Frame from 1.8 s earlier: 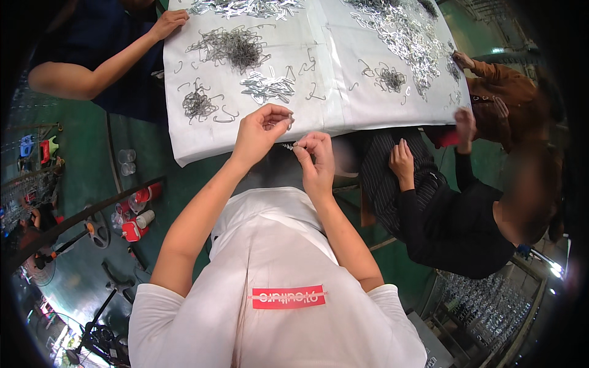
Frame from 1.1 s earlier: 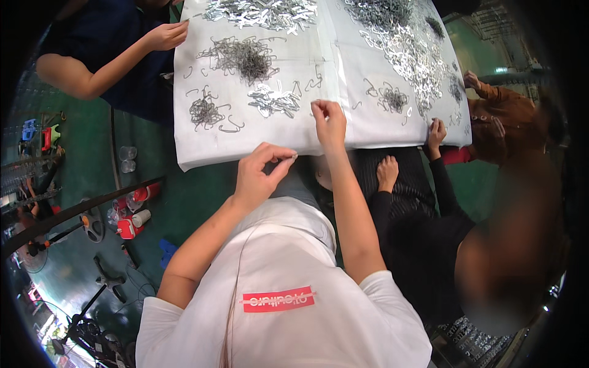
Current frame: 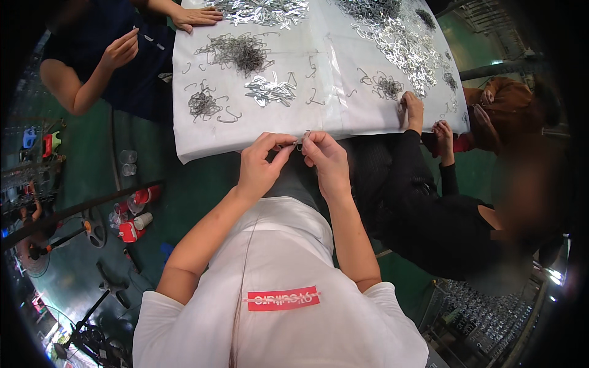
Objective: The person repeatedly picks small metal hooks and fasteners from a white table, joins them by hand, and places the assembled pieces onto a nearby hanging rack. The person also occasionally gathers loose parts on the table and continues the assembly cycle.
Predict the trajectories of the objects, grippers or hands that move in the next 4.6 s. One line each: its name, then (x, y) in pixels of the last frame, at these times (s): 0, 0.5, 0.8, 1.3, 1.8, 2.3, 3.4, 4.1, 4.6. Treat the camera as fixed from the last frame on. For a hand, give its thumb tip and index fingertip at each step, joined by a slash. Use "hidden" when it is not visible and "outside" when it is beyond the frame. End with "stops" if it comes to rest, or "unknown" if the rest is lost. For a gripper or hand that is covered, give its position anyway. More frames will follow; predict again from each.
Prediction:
chain of metal hooks and fasteners: (298, 145) (297, 146) (300, 150) (298, 146) (296, 139) (296, 153) (306, 185) (253, 340) outside
small wire hook: hidden hidden hidden hidden (316, 96) (305, 87) (339, 174) outside hidden
left hand: (289, 149)/(292, 138) (284, 139)/(286, 127) (275, 101)/(273, 96) (283, 110)/(284, 104) (291, 139)/(293, 133) (292, 157)/(294, 149) (296, 184)/(304, 182) (246, 328)/(261, 340) outside
right hand: (304, 140)/(303, 140) (302, 150)/(307, 149) (303, 155)/(307, 154) (300, 150)/(302, 147) (295, 147)/(298, 144) (304, 92)/(306, 93) (332, 175)/(335, 171) (251, 341)/(255, 346) outside

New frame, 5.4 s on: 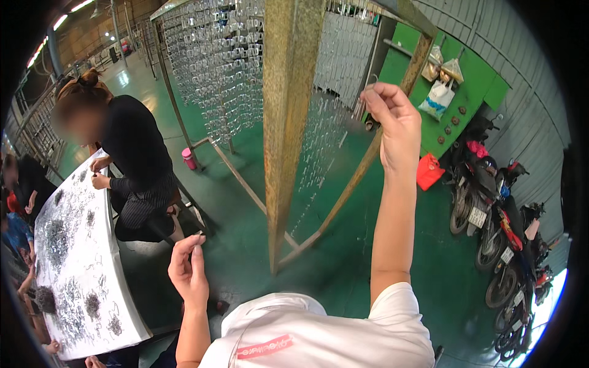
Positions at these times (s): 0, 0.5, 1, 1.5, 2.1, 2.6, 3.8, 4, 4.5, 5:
chain of metal hooks and fasteners: (344, 138) (347, 80) hidden hidden (301, 184) (294, 177) hidden hidden hidden hidden
left hand: (197, 247)/(198, 239) (192, 253)/(193, 245) (192, 253)/(192, 244) (192, 251)/(192, 240) (192, 244)/(194, 238) (192, 257)/(194, 251) (174, 256)/(174, 250) (148, 264)/(148, 260) (108, 280)/(107, 278) (113, 277)/(113, 277)
right hand: (368, 93)/(368, 88) (361, 0)/outside outside outside (303, 205)/(307, 201) (289, 200)/(290, 198) (312, 271)/(312, 268) (284, 282)/(282, 280) (149, 236)/(146, 233) (84, 244)/(81, 246)

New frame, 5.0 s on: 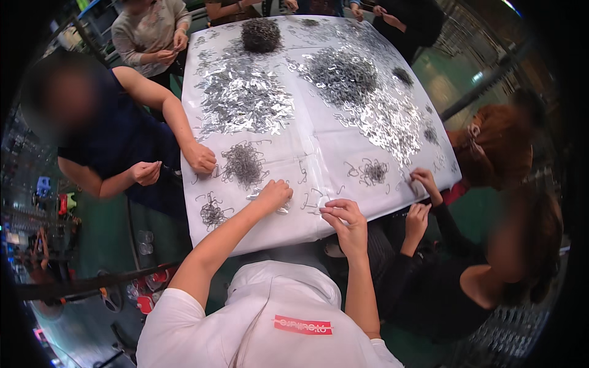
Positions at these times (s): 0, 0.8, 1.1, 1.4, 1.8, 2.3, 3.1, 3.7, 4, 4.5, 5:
chain of metal hooks and fasteners: hidden (289, 178) (287, 185) (280, 183) (233, 219) (239, 268) (288, 270) (299, 266) (302, 264) (302, 256) (295, 261)
left hand: (286, 200)/(286, 198) (286, 181)/(287, 175) (281, 188)/(284, 181) (276, 187)/(278, 180) (229, 225)/(228, 217) (230, 280)/(229, 274) (284, 272)/(286, 267) (293, 267)/(297, 261) (297, 268)/(299, 257) (256, 189)/(257, 186) (256, 187)/(258, 182)
right hand: (325, 217)/(324, 210) (288, 198)/(287, 191) (284, 202)/(282, 196) (303, 184)/(302, 175) (304, 194)/(311, 195) (239, 216)/(240, 215) (305, 216)/(305, 217) (308, 260)/(306, 258) (310, 261)/(311, 259) (311, 262)/(311, 261) (305, 264)/(302, 262)

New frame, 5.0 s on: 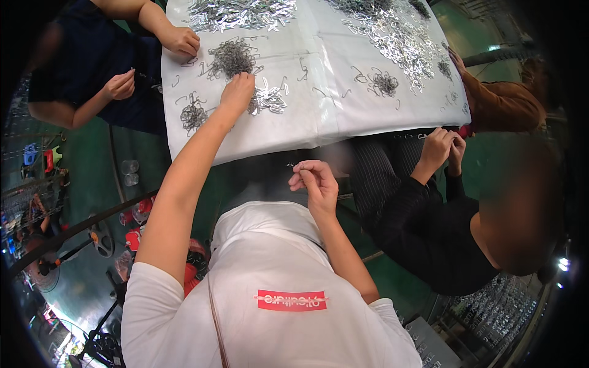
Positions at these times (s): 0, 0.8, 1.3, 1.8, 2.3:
chain of metal hooks and fasteners: (292, 166) (283, 171) (279, 170) (287, 161) (277, 166)
flat silver fastener: hidden hidden hidden (266, 86) (269, 103)
left hand: (247, 87)/(249, 82) (249, 95)/(254, 90) (269, 93)/(267, 86) (263, 91)/(266, 89) (265, 102)/(266, 103)
right hand: (304, 170)/(301, 167) (290, 173)/(288, 169) (286, 172)/(285, 168) (286, 170)/(284, 166) (283, 166)/(280, 163)

